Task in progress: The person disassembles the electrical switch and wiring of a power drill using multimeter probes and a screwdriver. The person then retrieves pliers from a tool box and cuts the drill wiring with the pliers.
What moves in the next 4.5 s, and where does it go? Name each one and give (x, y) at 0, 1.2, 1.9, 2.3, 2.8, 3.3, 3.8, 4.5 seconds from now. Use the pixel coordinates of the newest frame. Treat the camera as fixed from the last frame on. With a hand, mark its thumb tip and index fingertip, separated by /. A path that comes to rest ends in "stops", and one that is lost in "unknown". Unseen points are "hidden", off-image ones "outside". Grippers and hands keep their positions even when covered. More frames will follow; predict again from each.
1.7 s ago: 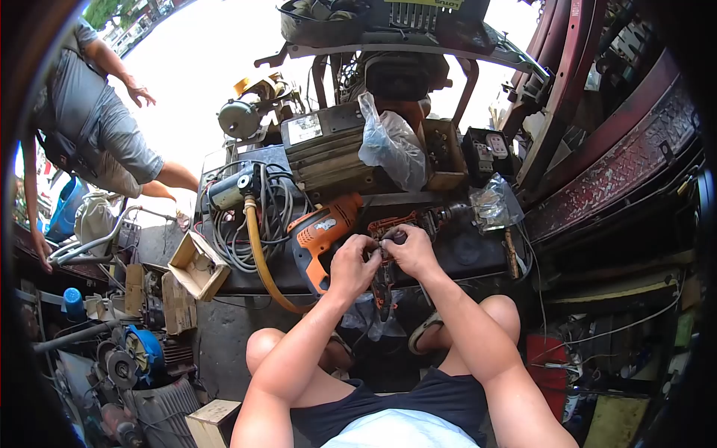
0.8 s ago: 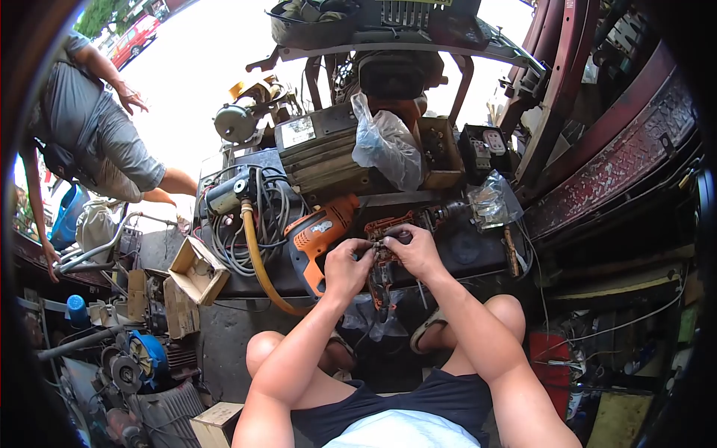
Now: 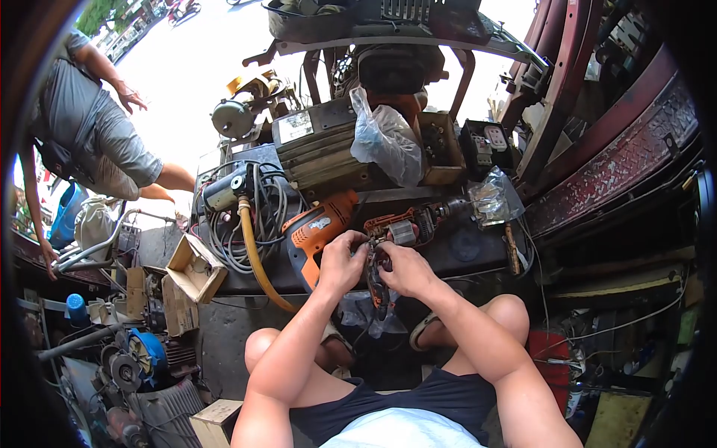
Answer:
black-handled screwdriver: (387, 262) (388, 262) (387, 261) (388, 262) (390, 259) (393, 256) (394, 256) (406, 241)
left hand: (365, 246)/(363, 241) (370, 258)/(364, 254) (363, 254)/(358, 247) (363, 255)/(363, 245) (369, 257)/(367, 252) (367, 254)/(366, 247) (367, 248)/(365, 241) (379, 249)/(375, 240)
right hand: (383, 267)/(381, 250) (382, 268)/(380, 250) (381, 265)/(378, 249) (381, 266)/(379, 250) (381, 266)/(379, 249) (380, 264)/(374, 250) (380, 261)/(373, 245) (385, 244)/(383, 240)

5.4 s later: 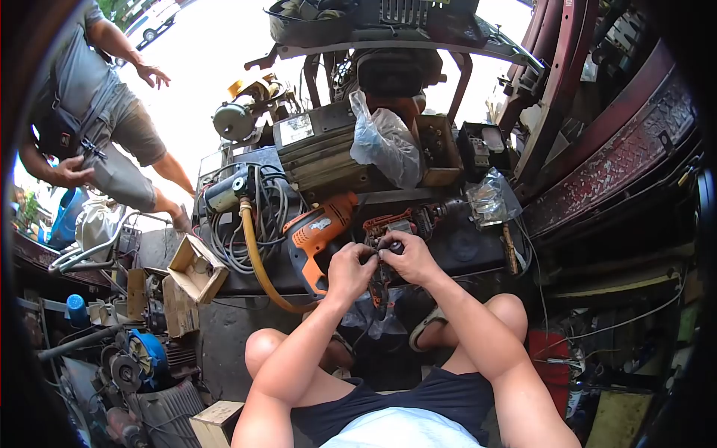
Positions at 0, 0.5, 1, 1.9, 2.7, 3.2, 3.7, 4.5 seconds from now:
black-handled screwdriver: (395, 248) (394, 248) (388, 247) (391, 243) (386, 242) (386, 242) (416, 224) (421, 217)
right hand: (382, 253)/(382, 246) (380, 252)/(381, 244) (379, 253)/(379, 244) (382, 249)/(383, 241) (380, 248)/(379, 240) (379, 248)/(379, 241) (437, 190)/(413, 199) (442, 197)/(420, 198)

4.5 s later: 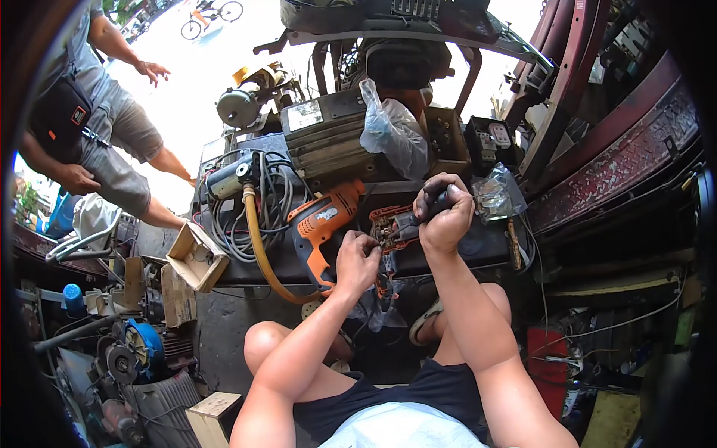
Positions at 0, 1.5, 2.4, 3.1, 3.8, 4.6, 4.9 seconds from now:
black-handled screwdriver: (432, 207) (417, 211) (406, 222) (387, 236) (396, 239) hidden hidden
opened power drill with exposed motor: (403, 227) (394, 227) (390, 227) (384, 226) (390, 228) (386, 225) (384, 226)
left hand: (377, 249)/(374, 247) (377, 248)/(375, 246) (379, 249)/(376, 247) (380, 249)/(377, 248) (374, 262)/(378, 253) (371, 265)/(378, 256) (371, 267)/(377, 257)
right hand: (454, 187)/(432, 188) (432, 194)/(409, 197) (421, 210)/(397, 211) (387, 233)/(382, 216) (402, 242)/(397, 221) (398, 244)/(402, 230) (409, 246)/(406, 233)

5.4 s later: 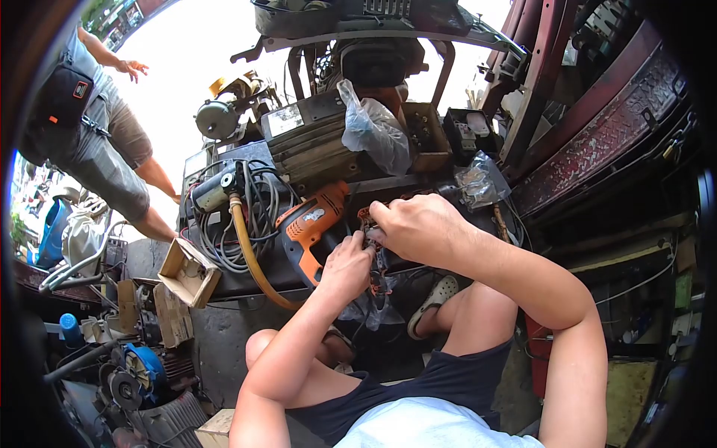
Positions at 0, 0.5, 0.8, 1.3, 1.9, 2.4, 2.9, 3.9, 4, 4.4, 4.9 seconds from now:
opened power drill with exposed motor: (371, 226) (371, 230) (369, 228) (372, 233) (377, 232) (377, 228) (399, 224) (394, 226) (394, 226) (399, 232) (399, 232)
left hand: (362, 265)/(368, 253) (363, 265)/(368, 254) (363, 264)/(368, 253) (361, 266)/(371, 250) (362, 269)/(370, 248) (364, 269)/(366, 244) (349, 234)/(350, 227) (365, 239)/(352, 227) (366, 239)/(351, 228) (360, 236)/(349, 230) (285, 194)/(286, 197)
right hand: (405, 240)/(395, 221) (401, 241)/(387, 222) (387, 238)/(378, 222) (390, 235)/(396, 220) (404, 233)/(386, 215) (388, 226)/(384, 208) (491, 175)/(502, 175) (408, 239)/(412, 230) (406, 241)/(409, 230) (425, 304)/(427, 308) (362, 305)/(353, 315)

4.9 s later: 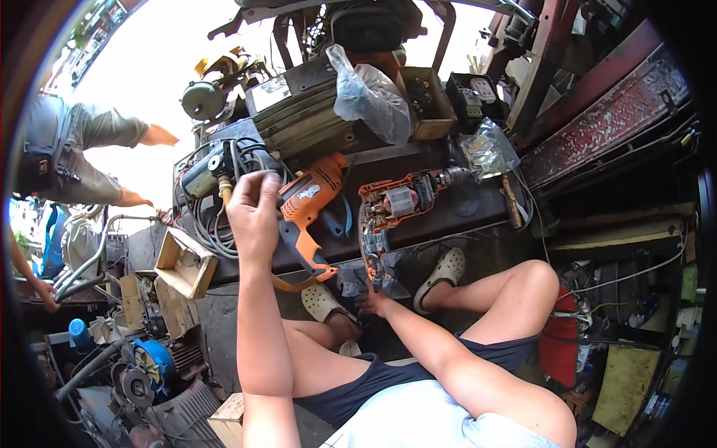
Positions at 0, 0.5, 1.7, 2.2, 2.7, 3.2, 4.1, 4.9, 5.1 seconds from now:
small open cardboard box: (185, 263) (185, 263) (185, 263) (178, 289) (262, 346) hidden hidden hidden hidden
left hand: (272, 175)/(275, 177) (223, 184)/(228, 183) (162, 190)/(158, 189) (148, 260)/(144, 265) (263, 360)/(247, 360) (269, 259)/(253, 253) (268, 286)/(267, 278) (199, 143)/(171, 141) (208, 146)/(173, 140)
right hand: (366, 281)/(357, 291) (381, 265)/(377, 265) (190, 213)/(200, 203) (201, 286)/(210, 280) (207, 297)/(203, 275) (278, 260)/(276, 227) (181, 157)/(195, 142) (209, 202)/(195, 180) (211, 202)/(196, 182)

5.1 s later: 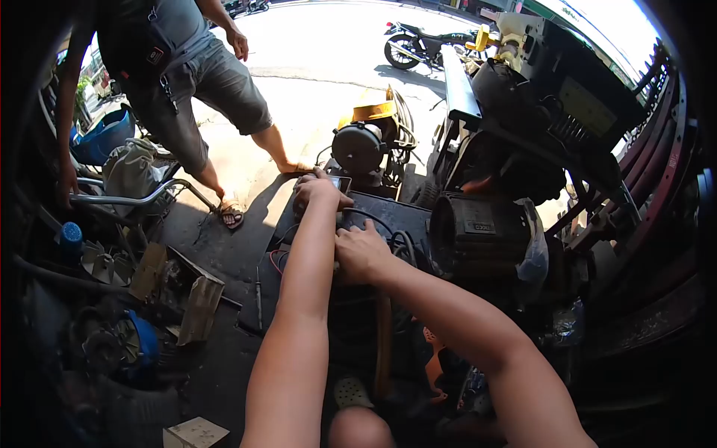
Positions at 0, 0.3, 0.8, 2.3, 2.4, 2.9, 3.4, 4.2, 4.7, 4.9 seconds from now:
analog multimeter: (328, 188) (282, 175) (175, 156) hidden hidden (279, 320) (293, 304) (330, 360) stops
black-lead multimeter probe: (259, 305) hidden hidden hidden hidden hidden hidden (406, 423) (504, 422) (474, 396)
red-lead multimeter probe: hidden hidden hidden hidden hidden hidden hidden outside (540, 431) (560, 393)
left hand: (351, 204)/(312, 168) (301, 175)/(255, 150) (189, 162)/(154, 101) unknown
right hand: (343, 273)/(334, 241) (344, 271)/(337, 241) (343, 275)/(343, 237) (185, 40)/(197, 66) outside/(184, 15) (633, 417)/(636, 402) (598, 408)/(604, 398) (559, 445)/(553, 442) outside/(517, 435) (551, 404)/(550, 382)

